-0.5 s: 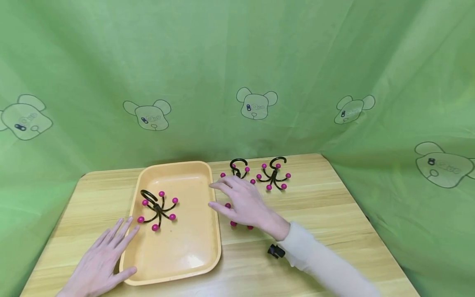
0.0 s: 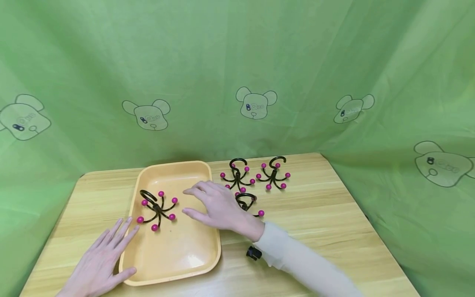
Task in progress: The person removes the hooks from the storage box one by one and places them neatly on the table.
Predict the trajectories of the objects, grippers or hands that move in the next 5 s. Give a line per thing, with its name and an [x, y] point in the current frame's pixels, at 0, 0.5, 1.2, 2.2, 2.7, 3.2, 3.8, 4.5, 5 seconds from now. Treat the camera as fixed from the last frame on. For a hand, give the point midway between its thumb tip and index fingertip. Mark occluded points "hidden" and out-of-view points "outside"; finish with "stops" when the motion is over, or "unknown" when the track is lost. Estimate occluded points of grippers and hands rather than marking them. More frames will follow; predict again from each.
black multi-prong hook with pink ball tips: [157, 210] [157, 210] [157, 210] [157, 210] [158, 209] [158, 206] [165, 200] [176, 194] [186, 192]
right hand: [197, 200] [179, 197] [161, 190] [156, 190] [160, 190] [160, 190] [170, 184] [182, 179] [196, 176]

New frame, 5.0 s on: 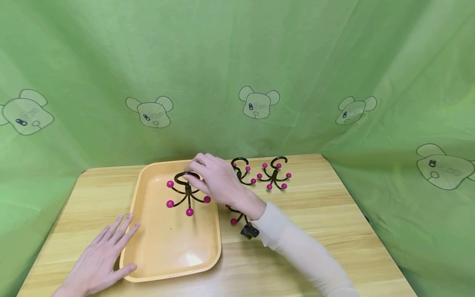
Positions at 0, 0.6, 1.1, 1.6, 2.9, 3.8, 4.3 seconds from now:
black multi-prong hook with pink ball tips: [188, 190] [209, 185] [231, 181] [252, 182] [286, 195] [285, 201] [285, 202]
right hand: [198, 174] [222, 168] [248, 162] [270, 164] [307, 178] [303, 187] [304, 188]

